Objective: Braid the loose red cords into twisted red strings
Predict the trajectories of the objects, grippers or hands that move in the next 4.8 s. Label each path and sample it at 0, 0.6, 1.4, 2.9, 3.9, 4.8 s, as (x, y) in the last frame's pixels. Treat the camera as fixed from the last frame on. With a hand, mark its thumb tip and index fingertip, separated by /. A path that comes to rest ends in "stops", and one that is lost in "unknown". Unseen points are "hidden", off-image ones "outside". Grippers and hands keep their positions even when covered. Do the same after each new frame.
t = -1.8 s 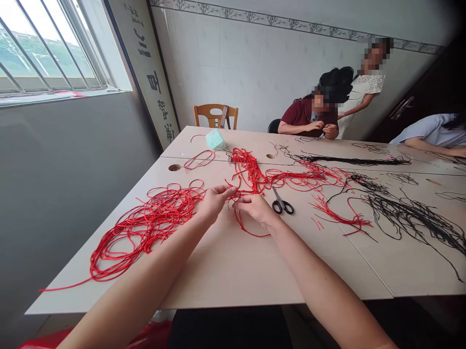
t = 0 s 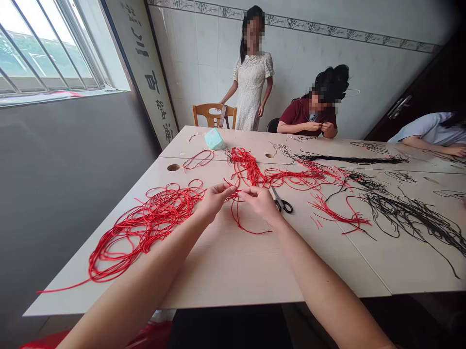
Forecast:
red cord loop with knotted ends: (240, 211) (242, 216) (242, 216) (250, 200) (251, 208) (254, 220)
bundle of twisted red strings: (248, 165) (248, 165) (248, 165) (248, 174) (246, 166) (254, 174)
left hand: (237, 188)/(235, 195) (242, 196)/(240, 202) (240, 190)/(237, 197) (247, 206)/(244, 211) (248, 206)/(247, 212) (250, 209)/(250, 214)
right hand: (239, 193)/(236, 194) (245, 191)/(244, 194) (243, 197)/(243, 199) (231, 153)/(229, 154) (232, 146)/(233, 144) (244, 163)/(250, 161)

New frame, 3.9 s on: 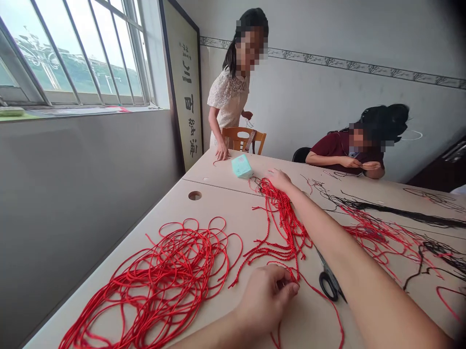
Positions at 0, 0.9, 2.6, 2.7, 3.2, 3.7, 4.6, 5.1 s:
red cord loop with knotted ends: (302, 296) (309, 326) (311, 322) (310, 320) outside (300, 326) (294, 325) (296, 320)
short black cord piece: hidden hidden outside outside (311, 277) (287, 276) (280, 276) (287, 272)
bundle of twisted red strings: (280, 208) (289, 218) (286, 207) stops
left hand: (296, 289)/(293, 299) (301, 299)/(301, 306) (308, 296)/(297, 294) (307, 293)/(296, 291) (329, 318)/(324, 307) (293, 278)/(284, 281) (283, 267)/(277, 268) (285, 270)/(279, 268)
right hand: (264, 179)/(265, 176) (275, 201)/(282, 198) outside/(459, 277) outside (316, 291)/(313, 285) (294, 283)/(287, 277) (284, 285)/(276, 279) (297, 269)/(288, 261)

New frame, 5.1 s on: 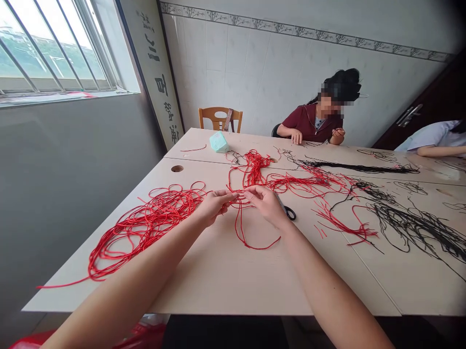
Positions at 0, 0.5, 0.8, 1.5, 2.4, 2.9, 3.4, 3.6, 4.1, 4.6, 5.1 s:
red cord loop with knotted ends: (246, 222) (242, 215) (238, 215) (238, 214) (239, 211) (243, 220) (242, 220) (242, 220) (243, 219) (243, 219) (237, 216)
short black cord piece: (241, 198) (238, 199) (236, 200) (231, 201) (236, 199) (239, 202) hidden hidden hidden hidden hidden
left hand: (239, 195)/(238, 199) (237, 190)/(237, 196) (236, 189)/(237, 194) (234, 189)/(233, 192) (233, 186)/(232, 189) (241, 195)/(235, 201) (243, 196)/(237, 202) (242, 196)/(238, 202) (239, 192)/(238, 199) (240, 192)/(234, 199) (241, 191)/(234, 198)
right hand: (245, 193)/(243, 193) (234, 204)/(231, 202) (231, 204)/(227, 201) (230, 210)/(227, 211) (243, 208)/(244, 212) (244, 197)/(240, 198) (245, 198)/(243, 201) (243, 203)/(243, 206) (243, 200)/(243, 203) (244, 196)/(245, 199) (238, 198)/(236, 200)

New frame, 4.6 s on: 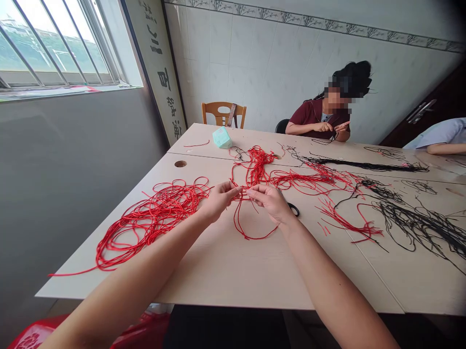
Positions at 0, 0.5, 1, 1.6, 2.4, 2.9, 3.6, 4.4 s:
red cord loop with knotted ends: (247, 214) (240, 212) (241, 212) (263, 212) (242, 210) (240, 209) (249, 211) (236, 200)
short black cord piece: hidden hidden hidden hidden (235, 196) (236, 197) (251, 193) (237, 195)
left hand: (244, 188)/(238, 195) (245, 187)/(237, 193) (242, 186)/(241, 192) (238, 184)/(239, 186) (235, 184)/(235, 187) (237, 184)/(236, 187) (245, 192)/(244, 194) (235, 182)/(234, 183)
right hand: (248, 192)/(249, 195) (241, 193)/(239, 196) (244, 189)/(243, 191) (231, 195)/(228, 197) (233, 207)/(235, 210) (235, 214)/(240, 215) (263, 181)/(267, 181) (231, 215)/(237, 220)

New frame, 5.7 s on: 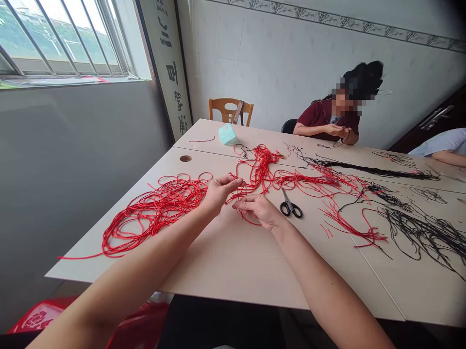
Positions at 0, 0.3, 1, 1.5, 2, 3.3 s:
red cord loop with knotted ends: (242, 202) (242, 201) (252, 205) (250, 207) (251, 207) (257, 200)
short black cord piece: (240, 192) (239, 191) (249, 203) (245, 199) (247, 196) hidden
right hand: (236, 204)/(235, 206) (234, 208)/(235, 211) (257, 185)/(254, 189) (247, 193)/(247, 196) (251, 186)/(251, 188) (238, 187)/(237, 190)

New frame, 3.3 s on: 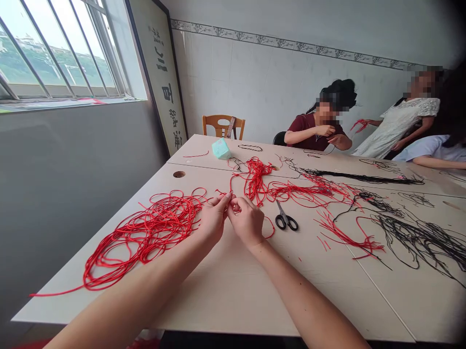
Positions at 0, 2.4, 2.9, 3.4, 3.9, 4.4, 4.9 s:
red cord loop with knotted ends: (251, 215) (246, 225) (248, 224) (247, 228) (255, 235) (259, 228) (250, 226)
left hand: (233, 195)/(233, 198) (235, 206)/(233, 213) (237, 207)/(235, 213) (242, 203)/(241, 208) (245, 210)/(246, 213) (245, 210)/(246, 213) (240, 201)/(241, 204)

